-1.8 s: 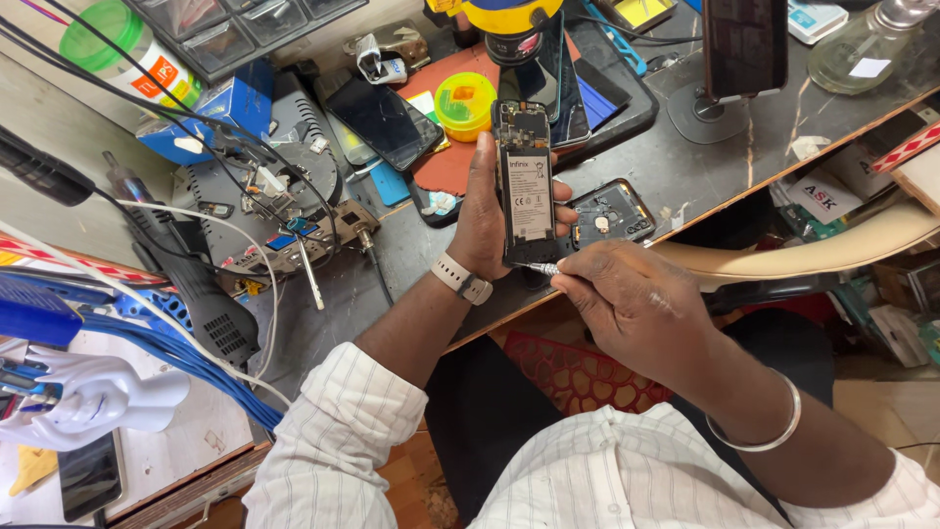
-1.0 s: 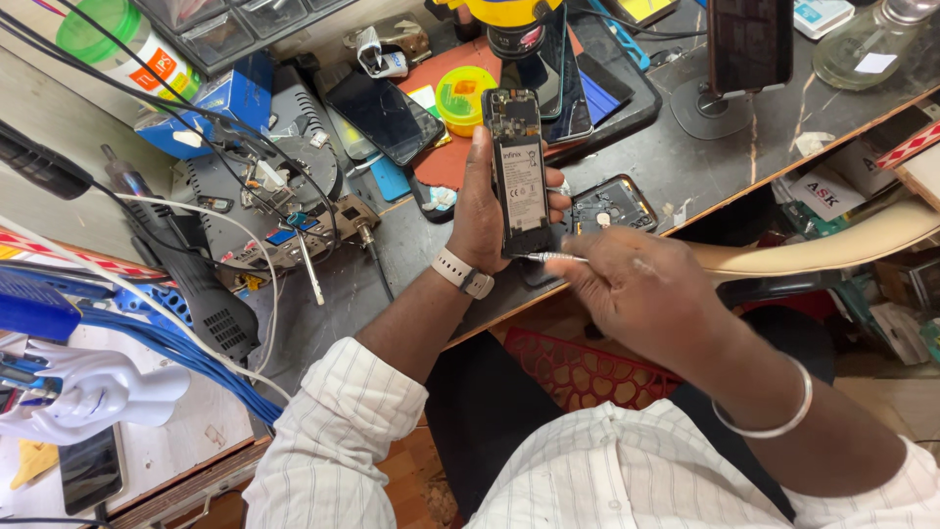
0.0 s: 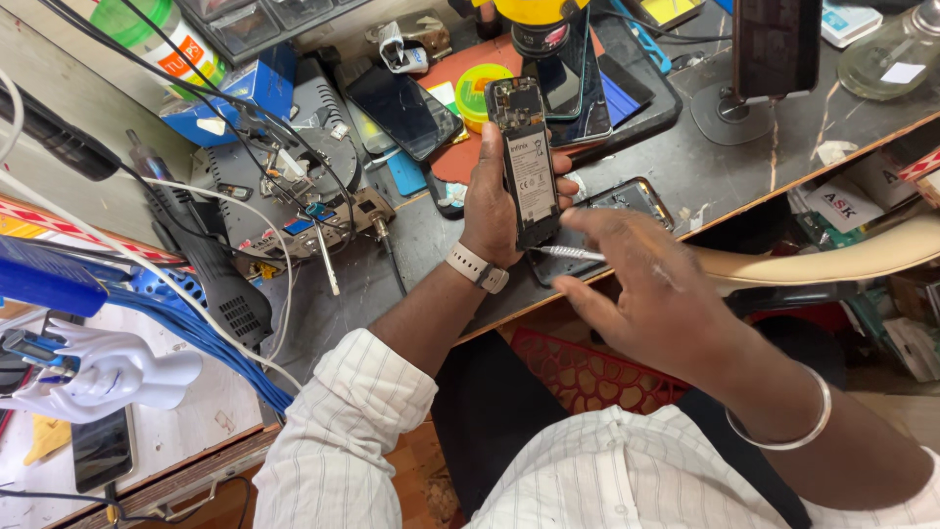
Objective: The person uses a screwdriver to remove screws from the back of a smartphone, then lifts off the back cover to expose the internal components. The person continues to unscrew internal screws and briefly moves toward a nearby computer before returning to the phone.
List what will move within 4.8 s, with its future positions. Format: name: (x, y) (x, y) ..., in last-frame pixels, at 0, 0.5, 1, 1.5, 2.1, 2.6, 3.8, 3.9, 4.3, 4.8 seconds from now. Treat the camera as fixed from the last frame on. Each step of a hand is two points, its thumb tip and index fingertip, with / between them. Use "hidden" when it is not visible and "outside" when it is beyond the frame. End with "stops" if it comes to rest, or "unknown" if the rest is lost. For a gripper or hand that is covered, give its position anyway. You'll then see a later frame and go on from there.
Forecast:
opened smartphone with exposed battery: (526, 163) (529, 166) (532, 170) (547, 190) (552, 191) (554, 186) (522, 170) (518, 166) stops
silver precision screwdriver: (590, 256) (593, 258) (653, 247) (660, 248) (622, 264) (591, 265) (582, 253) stops
small black plastic inner phone cover: (540, 231) (543, 234) (539, 239) (535, 256) (538, 260) (543, 259) (536, 238) (531, 235) stops
left hand: (477, 131)/(547, 135) (481, 135)/(551, 138) (487, 125)/(558, 143) (498, 127)/(576, 173) (508, 131)/(583, 178) (498, 132)/(588, 164) (469, 132)/(547, 142) (462, 128)/(541, 139) stops
right hand: (572, 269)/(574, 229) (578, 269)/(577, 234) (650, 252)/(640, 246) (640, 258)/(642, 249) (609, 270)/(626, 257) (579, 274)/(593, 261) (560, 267)/(568, 258) (569, 291)/(564, 270) (570, 254)/(560, 218) (563, 255)/(562, 225)

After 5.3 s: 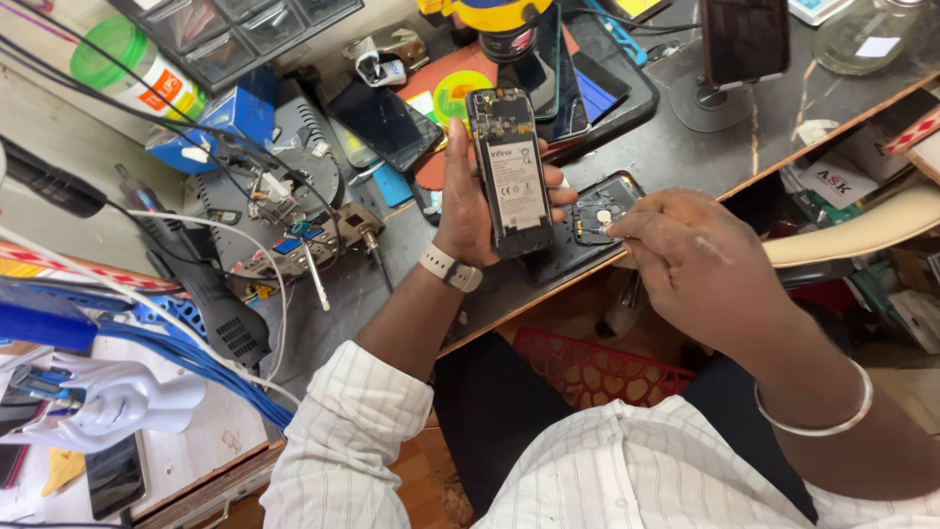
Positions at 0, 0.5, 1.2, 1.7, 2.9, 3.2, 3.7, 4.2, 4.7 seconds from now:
opened smartphone with exposed battery: (513, 173) (529, 187) (514, 174) (513, 177) stops
silver precision screwdriver: (639, 232) (646, 230) (680, 148) stops
small black plastic inner phone cover: (526, 241) (530, 257) (529, 244) (524, 241) (577, 233) (591, 231) stops
left hand: (444, 125)/(542, 146) (470, 130)/(555, 168) (436, 128)/(555, 139) (450, 126)/(542, 142) (450, 126)/(538, 141) (431, 131)/(537, 130) (437, 128)/(535, 135) (449, 132)/(536, 142) (447, 132)/(536, 141)
right hand: (628, 245)/(619, 232) (628, 242)/(631, 230) (624, 204)/(641, 178) (550, 242)/(550, 228) (586, 192)/(595, 188) (608, 204)/(610, 195) (559, 227)/(556, 216) (561, 230)/(558, 219) (558, 235)/(558, 223)

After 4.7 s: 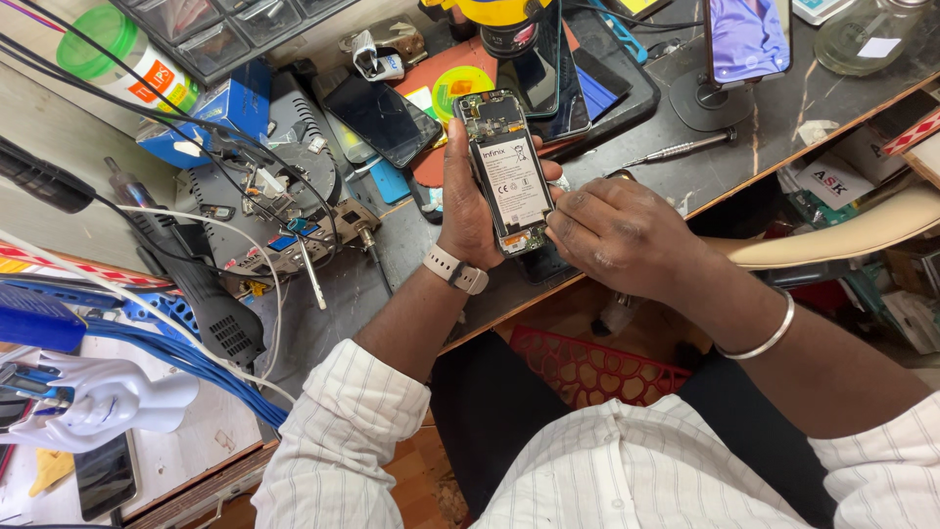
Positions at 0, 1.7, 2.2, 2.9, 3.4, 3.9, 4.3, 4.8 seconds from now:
opened smartphone with exposed battery: (505, 172) (535, 163) (541, 161) (544, 161) (535, 164) (528, 168) (584, 160) (648, 266)
left hand: (445, 128)/(536, 139) (478, 118)/(564, 127) (486, 115)/(574, 126) (491, 116)/(576, 126) (481, 123)/(564, 133) (473, 113)/(565, 122) (586, 106)/(593, 68) (629, 233)/(658, 268)

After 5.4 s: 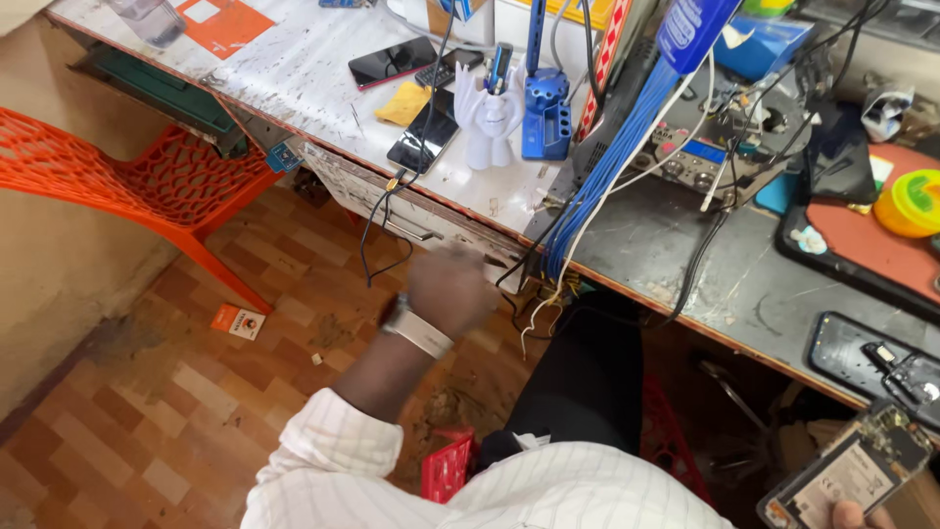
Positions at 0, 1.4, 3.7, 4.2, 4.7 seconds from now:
opened smartphone with exposed battery: (852, 473) (833, 491) outside outside outside
left hand: (504, 299)/(481, 279) (854, 517)/outside outside outside outside
right hand: (816, 452)/(812, 429) outside unknown

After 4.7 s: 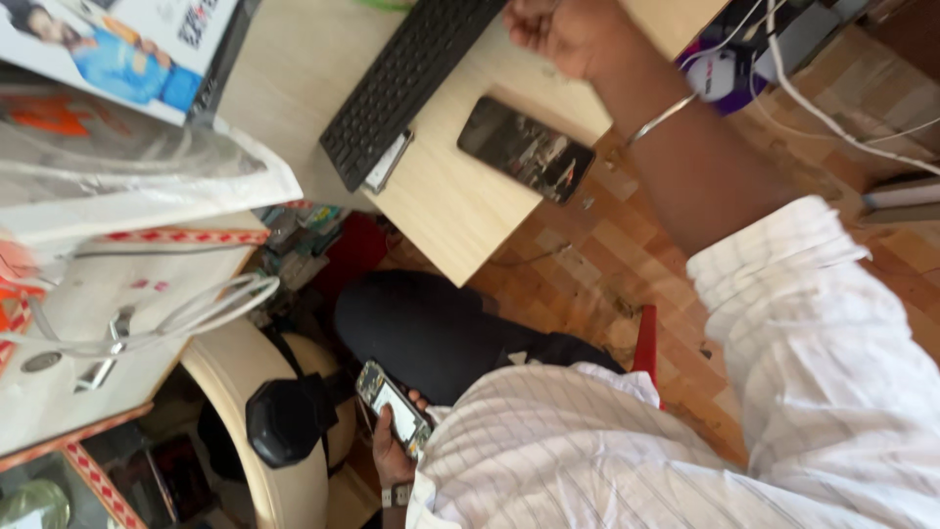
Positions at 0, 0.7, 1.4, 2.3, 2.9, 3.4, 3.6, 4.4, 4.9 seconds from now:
opened smartphone with exposed battery: (394, 407) (397, 404) outside outside outside outside outside outside outside
left hand: (380, 390)/(401, 370) (385, 394)/(404, 373) outside outside outside outside outside outside outside
right hand: outside (522, 11)/(529, 1) (378, 465)/(370, 454) outside outside outside outside outside outside

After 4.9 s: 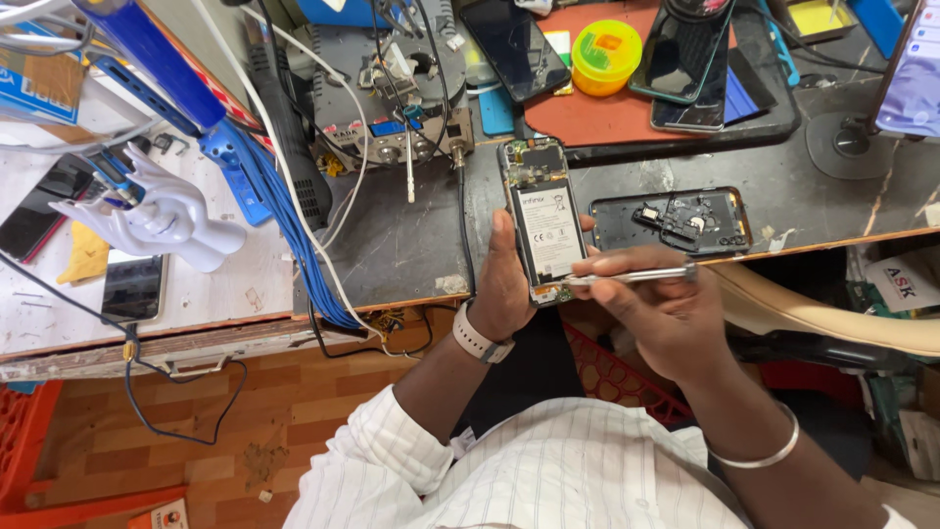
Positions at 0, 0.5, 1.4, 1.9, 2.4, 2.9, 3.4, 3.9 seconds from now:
opened smartphone with exposed battery: (543, 220) (540, 221) (540, 221) (543, 220) (538, 219) (522, 211) (514, 212) (513, 216)
silver precision screwdriver: (621, 276) (665, 275) (622, 294) (611, 287) (598, 272) (580, 300) (579, 348) (701, 293)
left hand: (488, 215)/(570, 213) (487, 217)/(559, 199) (485, 220)/(563, 202) (492, 221)/(566, 207) (488, 226)/(566, 215) (475, 227)/(536, 197) stops
right hand: (606, 290)/(603, 268) (643, 283)/(645, 264) (602, 306)/(596, 282) (588, 301)/(582, 278) (563, 290)/(560, 275) (545, 297)/(554, 280) (545, 324)/(554, 312) (665, 293)/(669, 270)

